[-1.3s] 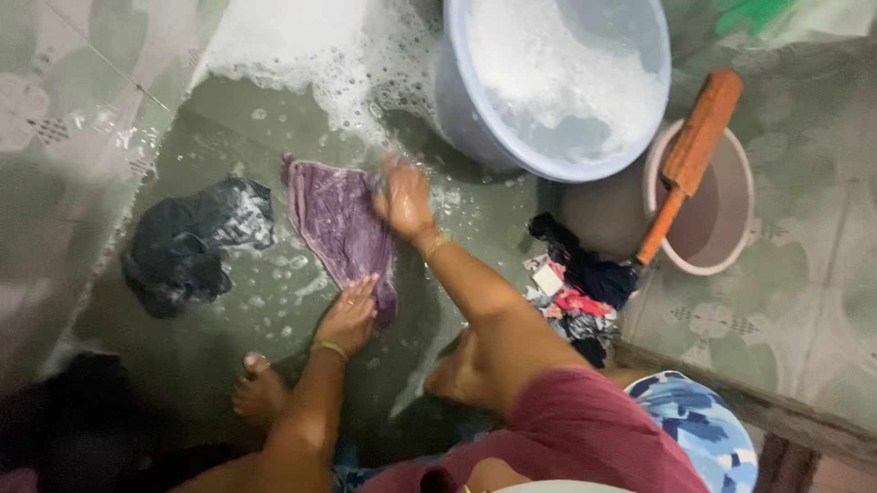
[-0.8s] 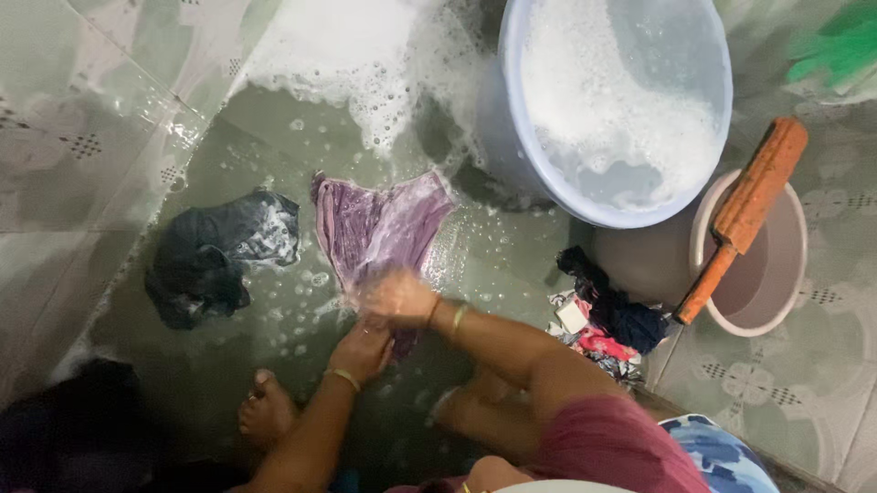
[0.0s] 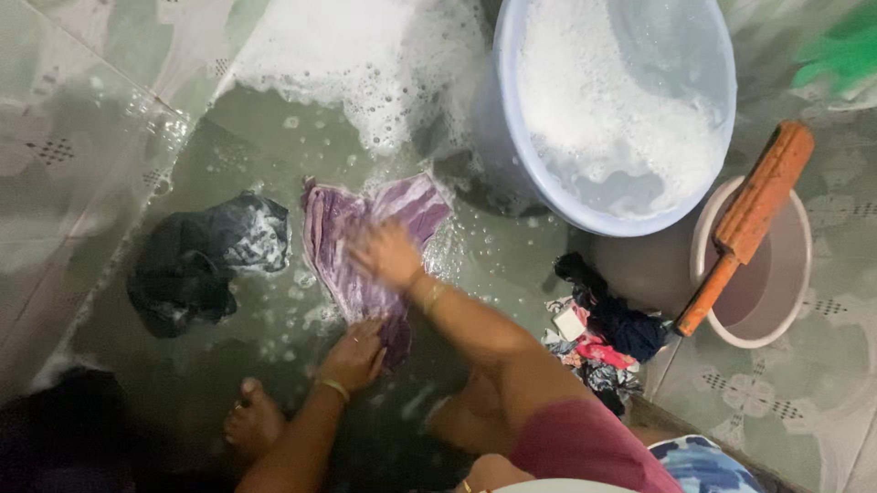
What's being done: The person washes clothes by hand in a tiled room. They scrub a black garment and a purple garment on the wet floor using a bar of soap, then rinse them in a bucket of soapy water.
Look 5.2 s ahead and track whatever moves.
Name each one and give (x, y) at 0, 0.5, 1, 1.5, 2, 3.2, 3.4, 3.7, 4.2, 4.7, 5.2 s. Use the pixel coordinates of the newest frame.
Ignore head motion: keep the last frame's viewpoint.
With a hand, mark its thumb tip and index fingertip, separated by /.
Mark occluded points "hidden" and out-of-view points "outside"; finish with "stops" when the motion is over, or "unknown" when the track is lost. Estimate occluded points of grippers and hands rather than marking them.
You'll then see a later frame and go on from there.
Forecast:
purple garment: (367, 246) (384, 235) (423, 246) (402, 301) (413, 305) (410, 302) (411, 300) (447, 302) (313, 256) (179, 243) (179, 243)
oval scrub brush: (370, 251) (483, 285) (510, 332) stops
left hand: (383, 353)/(378, 333) (406, 354)/(403, 311) (440, 299)/(438, 273) (377, 368)/(387, 341) (415, 367)/(431, 356) (430, 333)/(460, 323) (429, 332)/(458, 322) (467, 375)/(475, 353) (354, 357)/(270, 362) (391, 362)/(353, 337) (440, 349)/(432, 313)
right hand: (366, 238)/(341, 216) (465, 288)/(487, 260) (454, 344)/(496, 305) (480, 356)/(456, 357) (496, 365)/(467, 354) (437, 423)/(435, 400) (457, 418)/(456, 396) (516, 384)/(486, 385) (465, 340)/(451, 336) (535, 289)/(529, 287) (602, 225)/(620, 191)

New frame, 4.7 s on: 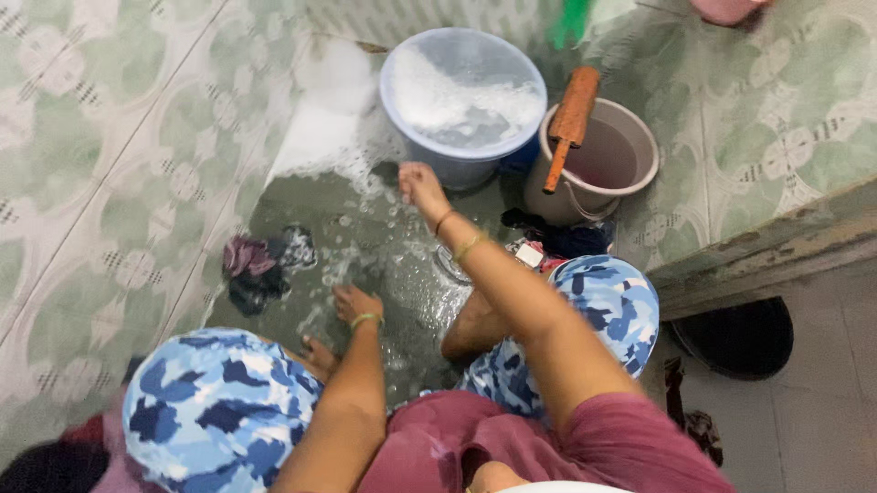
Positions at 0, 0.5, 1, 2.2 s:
left hand: (373, 291)/(345, 280) (413, 290)/(401, 270) (431, 149)/(419, 154) (449, 141)/(431, 147)
right hand: (402, 176)/(400, 177) (461, 163)/(467, 146) (450, 151)/(460, 151) (447, 153)/(450, 156)

